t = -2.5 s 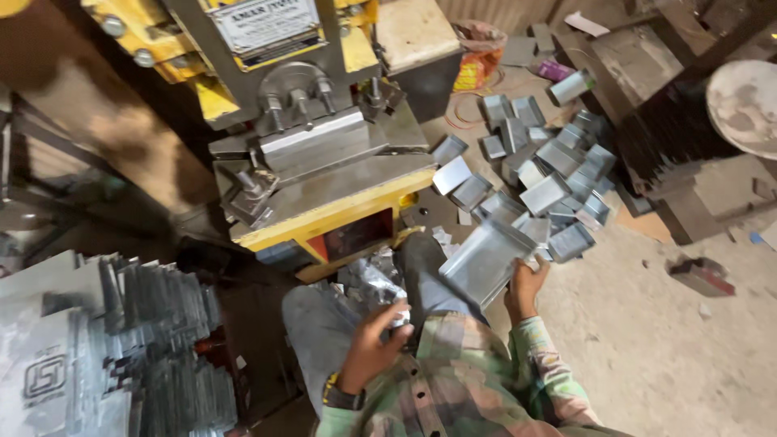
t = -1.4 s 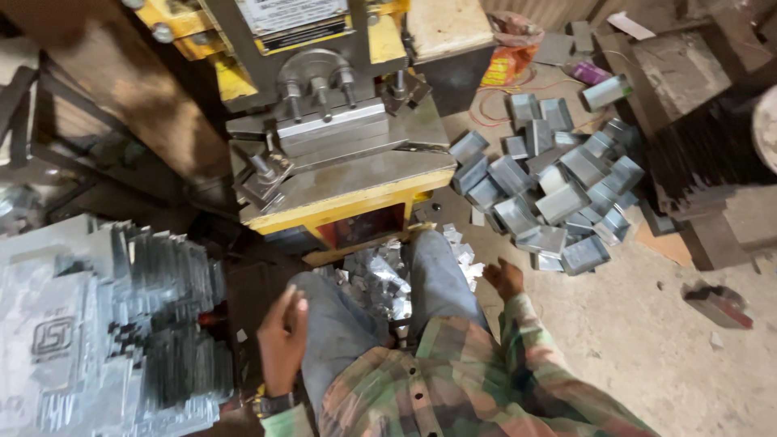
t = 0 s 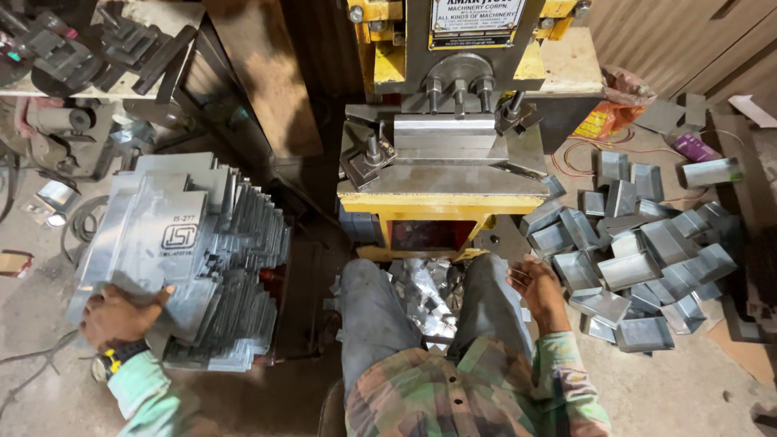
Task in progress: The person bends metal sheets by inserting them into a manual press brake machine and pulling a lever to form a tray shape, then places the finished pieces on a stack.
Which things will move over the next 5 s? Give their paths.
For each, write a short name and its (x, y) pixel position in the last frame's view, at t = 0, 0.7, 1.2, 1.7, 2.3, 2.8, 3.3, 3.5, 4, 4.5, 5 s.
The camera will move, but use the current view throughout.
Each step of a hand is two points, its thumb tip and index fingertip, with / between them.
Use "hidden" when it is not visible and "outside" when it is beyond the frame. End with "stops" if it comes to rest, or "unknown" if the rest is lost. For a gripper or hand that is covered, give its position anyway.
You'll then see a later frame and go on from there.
notched galvanized metal sheet: (155, 249) (161, 258) (167, 260) (342, 221) (453, 231) (451, 178) (446, 175) (447, 175) (450, 167) (465, 236) (444, 163)
left hand: (173, 296)/(105, 291) (196, 293)/(141, 284) (142, 291)/(139, 299) (328, 291)/(346, 301) (432, 289)/(450, 288) (423, 229)/(434, 227) (394, 222)/(424, 215) (386, 223)/(427, 212) (462, 205)/(453, 191) (384, 179)/(404, 184) (385, 191)/(395, 190)
right hand: (530, 263)/(525, 258) (507, 266)/(503, 261) (490, 264)/(484, 260) (490, 259)/(455, 250) (511, 260)/(499, 243) (490, 198)/(480, 193) (517, 187)/(478, 184) (524, 187)/(478, 185) (536, 185)/(484, 184) (536, 219)/(515, 212) (492, 183)/(479, 181)

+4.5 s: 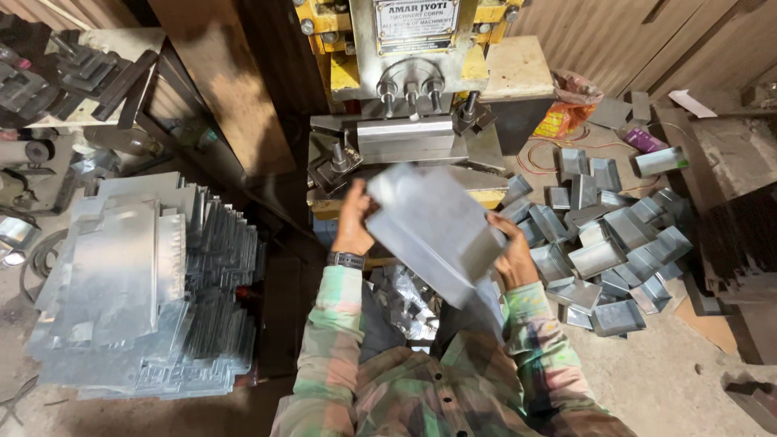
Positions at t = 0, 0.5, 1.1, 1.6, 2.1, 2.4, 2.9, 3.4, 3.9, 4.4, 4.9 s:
notched galvanized metal sheet: (433, 231) (412, 164) (416, 164) (415, 154) (418, 157) (410, 156) (412, 164) (409, 147) (421, 213) (442, 198) (413, 142)
left hand: (358, 183)/(377, 188) (359, 194)/(368, 194) (331, 200)/(372, 187) (363, 209)/(387, 199) (363, 249)/(379, 239) (362, 265)/(378, 255) (368, 265)/(386, 256) (366, 257)/(388, 249) (347, 182)/(381, 196) (408, 202)/(407, 204) (377, 172)/(361, 168)
right hand: (503, 214)/(484, 209) (461, 182)/(449, 181) (509, 172)/(450, 167) (475, 163)/(469, 163) (427, 190)/(421, 199) (412, 186)/(405, 197) (422, 179)/(404, 184) (418, 162)/(406, 163) (457, 208)/(453, 210) (501, 174)/(463, 176) (454, 168)/(452, 158)

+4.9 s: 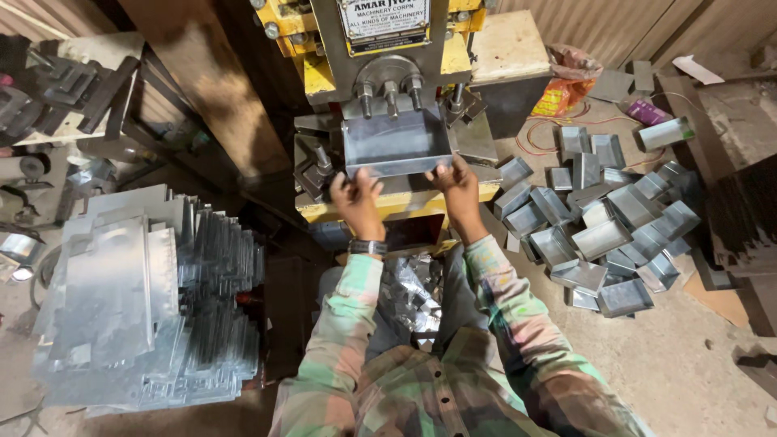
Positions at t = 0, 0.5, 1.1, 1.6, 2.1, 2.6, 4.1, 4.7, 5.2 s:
notched galvanized metal sheet: (397, 142) (394, 139) (392, 135) (434, 182) (570, 253) (599, 216) hidden hidden hidden
notched galvanized metal sheet: (106, 289) (106, 289) (106, 289) (106, 289) (106, 289) (106, 289) (58, 304) (387, 206) (399, 166)
left hand: (362, 175)/(345, 171) (349, 174)/(344, 173) (350, 168)/(342, 156) (403, 242)/(395, 203) (408, 297)/(407, 276) (236, 288)/(213, 288) (48, 371)/(38, 369) (364, 267)/(378, 255) (374, 209)/(388, 205)
right hand: (439, 166)/(438, 155) (444, 164)/(446, 163) (441, 158)/(445, 137) (480, 180)/(483, 172) (604, 247)/(592, 257) (561, 257)/(562, 256) (523, 240)/(519, 242) (456, 235)/(438, 222) (447, 189)/(441, 182)

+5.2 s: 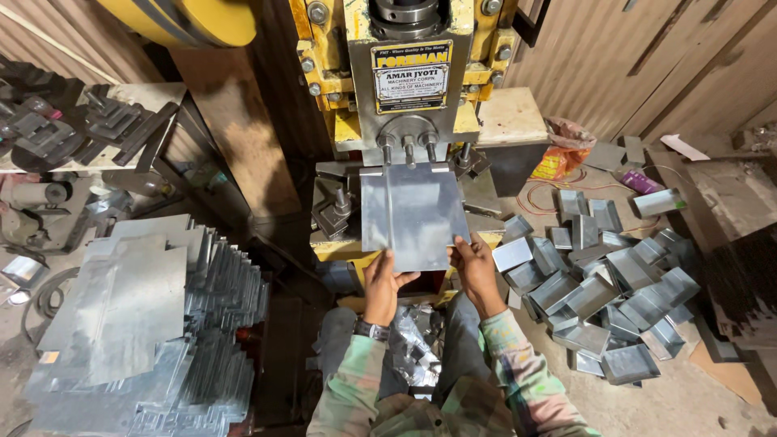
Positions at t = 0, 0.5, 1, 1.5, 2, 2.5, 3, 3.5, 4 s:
notched galvanized metal sheet: (413, 216) (416, 222) (414, 213) (436, 291) (411, 257) (407, 218) (407, 216) (414, 197) (436, 206)
left hand: (388, 254)/(401, 251) (370, 255)/(405, 250) (415, 250)/(414, 245) (373, 244)/(384, 244) (329, 244)/(366, 242) (356, 261)/(366, 260) (347, 250)/(367, 244) (335, 249)/(381, 236) (348, 273)/(379, 260)
right hand: (457, 239)/(452, 233) (490, 228)/(457, 228) (498, 225)/(454, 226) (520, 259)/(501, 254) (473, 261)/(460, 256) (455, 248)/(445, 245) (483, 224)/(450, 224) (495, 220)/(444, 223) (482, 224)/(478, 222)

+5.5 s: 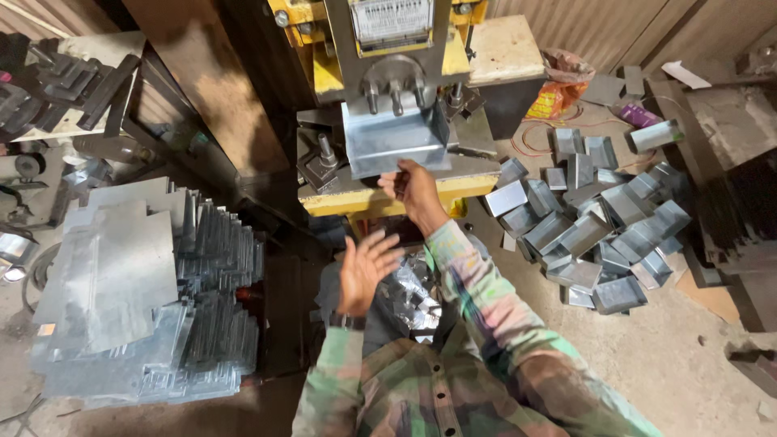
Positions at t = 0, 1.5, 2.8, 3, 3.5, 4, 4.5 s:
notched galvanized metal sheet: (395, 140) (401, 135) (438, 182) (498, 222) (555, 312) (632, 205) hidden
left hand: (345, 240)/(384, 232) (352, 167)/(348, 166) (409, 264)/(403, 228) (391, 274)/(394, 252) (358, 273)/(355, 251) (333, 285)/(330, 272) (179, 319)/(103, 304)
right hand: (406, 151)/(393, 157) (446, 158)/(450, 161) (478, 176)/(494, 163) (532, 231)/(551, 217) (585, 305)/(590, 337) (650, 229)/(643, 233) (560, 256)/(555, 251)

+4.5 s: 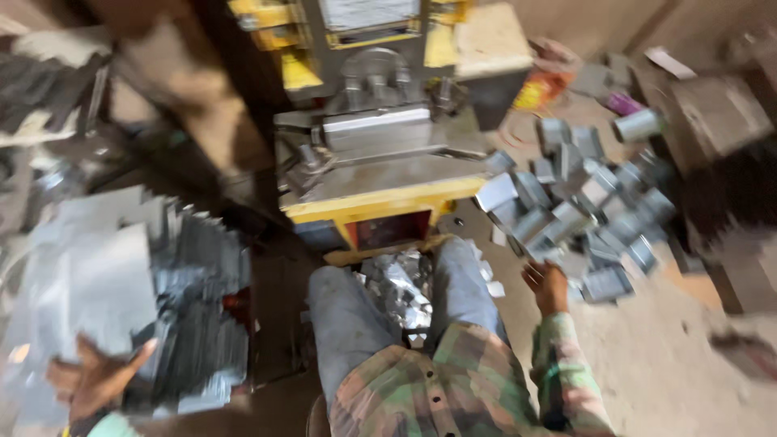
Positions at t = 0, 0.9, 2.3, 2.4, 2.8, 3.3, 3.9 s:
notched galvanized metal sheet: (95, 297) (26, 296) (380, 219) (379, 224) (375, 188) (378, 171) (375, 162)
left hand: (154, 343)/(69, 333) (46, 361)/(45, 360) (356, 245)/(360, 233) (339, 246)/(344, 235) (324, 221)/(343, 211) (313, 211)/(341, 208) (346, 220)/(367, 186)
right hand: (549, 256)/(544, 251) (509, 245)/(504, 237) (409, 282)/(417, 260) (442, 244)/(460, 218) (441, 194)/(434, 202) (464, 175)/(426, 173) (479, 157)/(424, 158)

